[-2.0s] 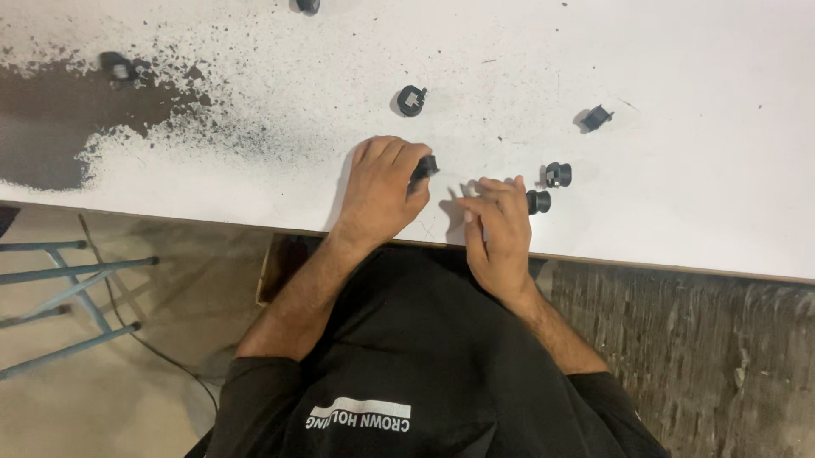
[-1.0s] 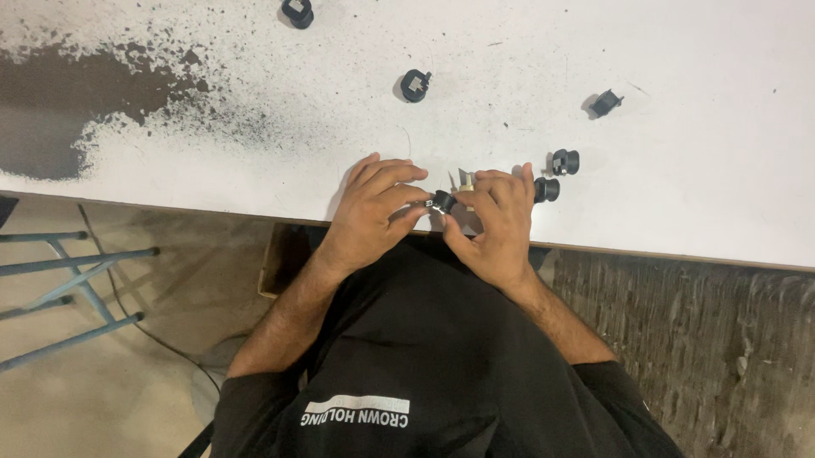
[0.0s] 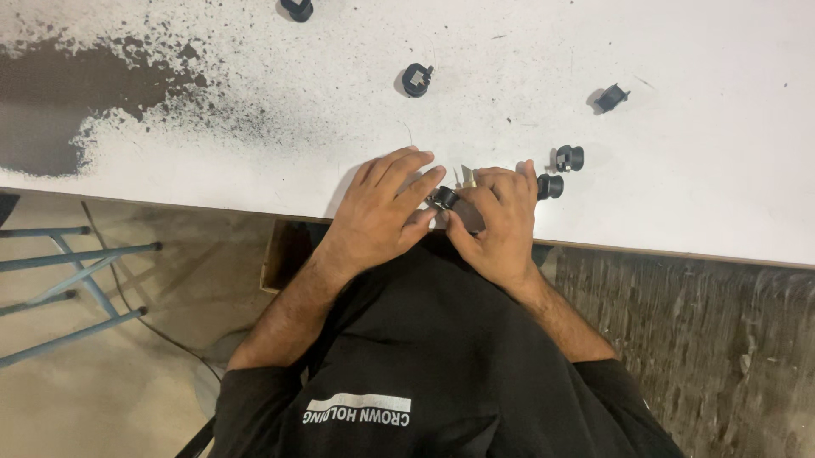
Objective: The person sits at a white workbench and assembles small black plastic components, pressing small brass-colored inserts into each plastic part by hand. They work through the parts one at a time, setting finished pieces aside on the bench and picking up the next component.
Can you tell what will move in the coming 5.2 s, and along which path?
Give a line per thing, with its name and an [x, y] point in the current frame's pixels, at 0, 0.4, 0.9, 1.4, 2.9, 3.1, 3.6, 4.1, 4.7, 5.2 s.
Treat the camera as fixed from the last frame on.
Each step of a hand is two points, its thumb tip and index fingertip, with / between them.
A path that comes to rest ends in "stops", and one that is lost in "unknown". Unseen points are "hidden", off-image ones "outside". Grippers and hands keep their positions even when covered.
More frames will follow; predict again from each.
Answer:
small blade with taped handle: [467, 178] [467, 178] [470, 180] [476, 184] [457, 220] [455, 218] [454, 215] [453, 214] [485, 160] [442, 176]
left hand: [428, 214]/[439, 178] [417, 201]/[412, 194] [428, 228]/[410, 220] [430, 225]/[412, 205] [432, 207]/[427, 204] [431, 208]/[428, 204] [430, 210]/[432, 204] [425, 209]/[428, 202] [425, 204]/[415, 167] [416, 198]/[414, 192]
right hand: [449, 215]/[461, 194] [447, 215]/[461, 194] [445, 215]/[462, 196] [462, 211]/[468, 198] [453, 224]/[460, 224] [452, 226]/[459, 225] [455, 217]/[458, 219] [454, 217]/[452, 209] [498, 186]/[483, 176] [443, 218]/[445, 186]

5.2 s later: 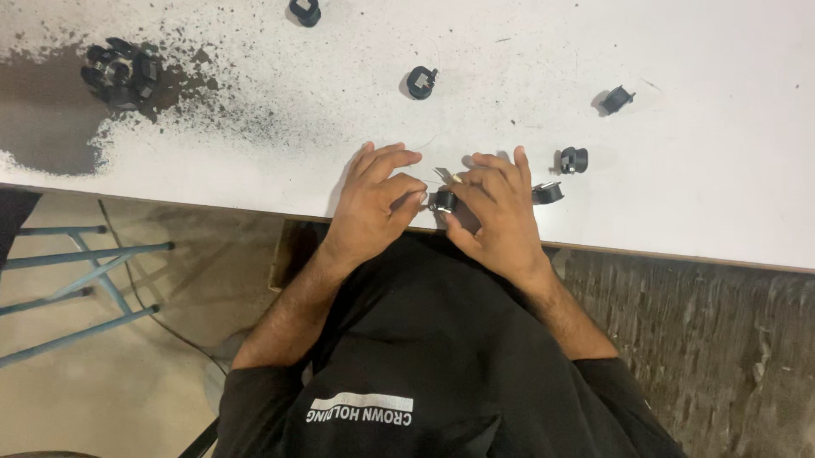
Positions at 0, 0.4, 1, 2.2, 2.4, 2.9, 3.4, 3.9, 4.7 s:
small blade with taped handle: [447, 178] [453, 180] [450, 179] [465, 218] [466, 216] [500, 204] [494, 160] [489, 170] [485, 221]
black plastic bobbin: [443, 201] [442, 202] [442, 202] [461, 201] [463, 199] [569, 128] stops
black plastic bobbin: [420, 83] [420, 83] [420, 83] [420, 83] [420, 83] [420, 83] [468, 170] [473, 194] [471, 191]
left hand: [420, 199]/[419, 194] [421, 208]/[421, 204] [423, 200]/[420, 194] [444, 213]/[438, 216] [445, 214]/[439, 215] [412, 137]/[406, 93] [464, 187]/[458, 156] [456, 199]/[463, 185] [455, 207]/[450, 202]
right hand: [447, 219]/[450, 188] [442, 219]/[452, 193] [440, 222]/[449, 193] [463, 221]/[467, 215] [464, 219]/[467, 215] [500, 213]/[500, 211] [473, 204]/[483, 175] [464, 209]/[481, 184] [478, 221]/[484, 212]

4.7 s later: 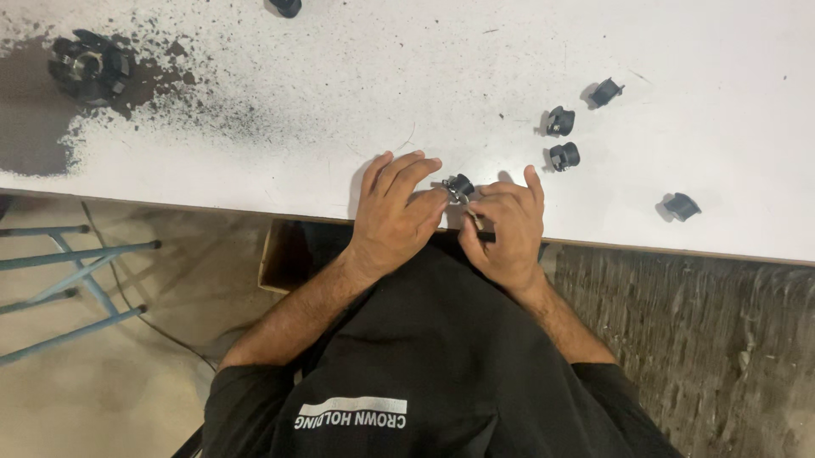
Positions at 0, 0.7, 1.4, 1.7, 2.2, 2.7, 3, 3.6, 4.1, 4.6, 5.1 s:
small blade with taped handle: [475, 216] [468, 214] [468, 214] [468, 213] [478, 217] [480, 168] [478, 176] stops
left hand: [444, 203]/[439, 198] [449, 203]/[448, 199] [441, 203]/[442, 197] [443, 202]/[443, 195] [437, 197]/[434, 190] [453, 207]/[457, 175] [450, 203]/[448, 191] [445, 210]/[443, 202] [433, 204]/[433, 200] [431, 199]/[430, 196] [447, 202]/[445, 198]
right hand: [467, 217]/[474, 208] [464, 217]/[468, 208] [467, 217]/[471, 215] [467, 213]/[468, 211] [482, 210]/[478, 206] [464, 212]/[475, 180] [463, 215]/[470, 189] [461, 215]/[473, 192] [459, 215]/[472, 193] stops

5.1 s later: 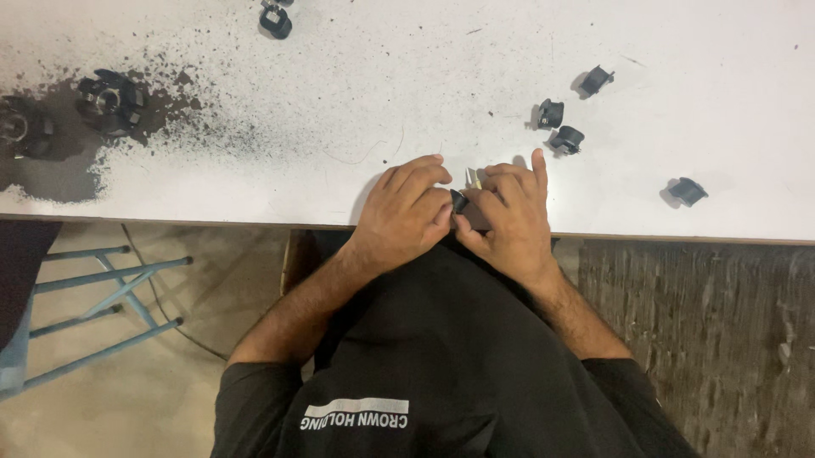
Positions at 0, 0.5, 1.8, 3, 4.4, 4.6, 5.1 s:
small blade with taped handle: [475, 179] [475, 180] [478, 221] [650, 157] [464, 159] [504, 145] [717, 37]
black plastic bobbin: [457, 201] [455, 201] [470, 200] [545, 132] hidden hidden hidden
left hand: [445, 203]/[442, 199] [432, 206]/[427, 199] [450, 208]/[439, 207] [368, 178]/[358, 164] [361, 185]/[354, 174] [366, 181]/[357, 171] [370, 169]/[360, 157]
right hand: [458, 220]/[467, 196] [460, 218]/[468, 195] [469, 221]/[473, 217] [651, 160]/[662, 155] [474, 167]/[484, 158] [511, 158]/[527, 151] [730, 52]/[726, 53]

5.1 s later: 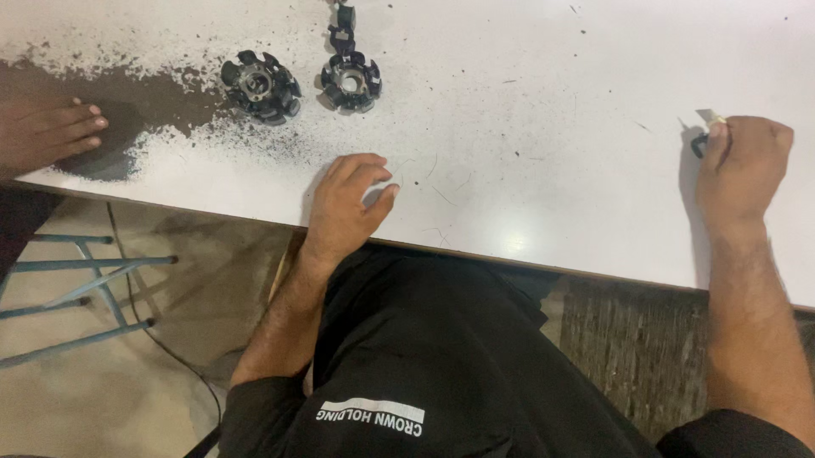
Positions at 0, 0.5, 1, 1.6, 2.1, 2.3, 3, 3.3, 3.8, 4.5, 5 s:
small blade with taped handle: [711, 118] [463, 184] [428, 214] [538, 208] [538, 196] [533, 195] [491, 196] [482, 195] [480, 201] [464, 239] [463, 237]
black plastic bobbin: [341, 42] [341, 42] hidden hidden [421, 168] [429, 178] [456, 216] [458, 221] [452, 215] stops
black plastic bobbin: outside outside outside [396, 80] [439, 149] [441, 150] [424, 166] stops
left hand: [394, 189]/[387, 177] [380, 106]/[343, 47] [391, 59]/outside [474, 142]/[474, 103] [430, 180]/[430, 126] [447, 165]/[438, 131] [473, 221]/[455, 202] [450, 212]/[455, 181] [434, 234]/[432, 213] [445, 233]/[440, 222] [443, 233]/[443, 220]
right hand: [721, 133]/[718, 133] [476, 193]/[474, 176] [442, 215]/[428, 218] [547, 215]/[527, 215] [544, 207]/[530, 207] [529, 204]/[525, 199] [473, 239]/[478, 210] [450, 240]/[468, 205] [452, 234]/[468, 214] [463, 245]/[467, 236] [463, 240]/[465, 228]

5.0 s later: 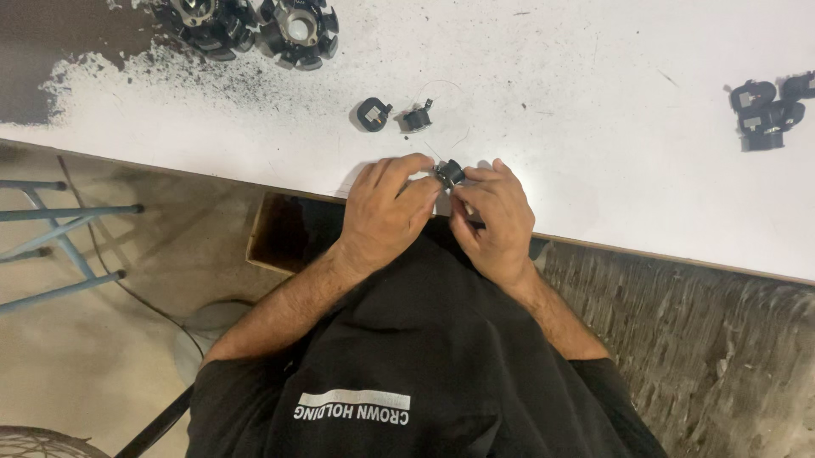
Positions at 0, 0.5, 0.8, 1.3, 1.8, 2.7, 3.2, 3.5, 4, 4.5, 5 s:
small blade with taped handle: [457, 200] [457, 200] [457, 200] [458, 200] [455, 193] [476, 180] [471, 156] [471, 160] [470, 159] [467, 157] [475, 151]
left hand: [435, 195]/[435, 181] [438, 190]/[434, 182] [435, 191]/[433, 183] [437, 191]/[437, 180] [432, 193]/[435, 180] [415, 183]/[409, 160] [429, 182]/[430, 167] [429, 184]/[430, 172] [428, 186]/[433, 178] [427, 185]/[423, 179] [421, 183]/[420, 168]
right hand: [456, 202]/[460, 191] [454, 202]/[460, 192] [457, 205]/[461, 197] [457, 200]/[458, 202] [455, 199]/[455, 197] [479, 196]/[470, 188] [446, 195]/[460, 167] [442, 197]/[458, 173] [441, 200]/[456, 174] [447, 199]/[456, 174] [449, 200]/[463, 169]

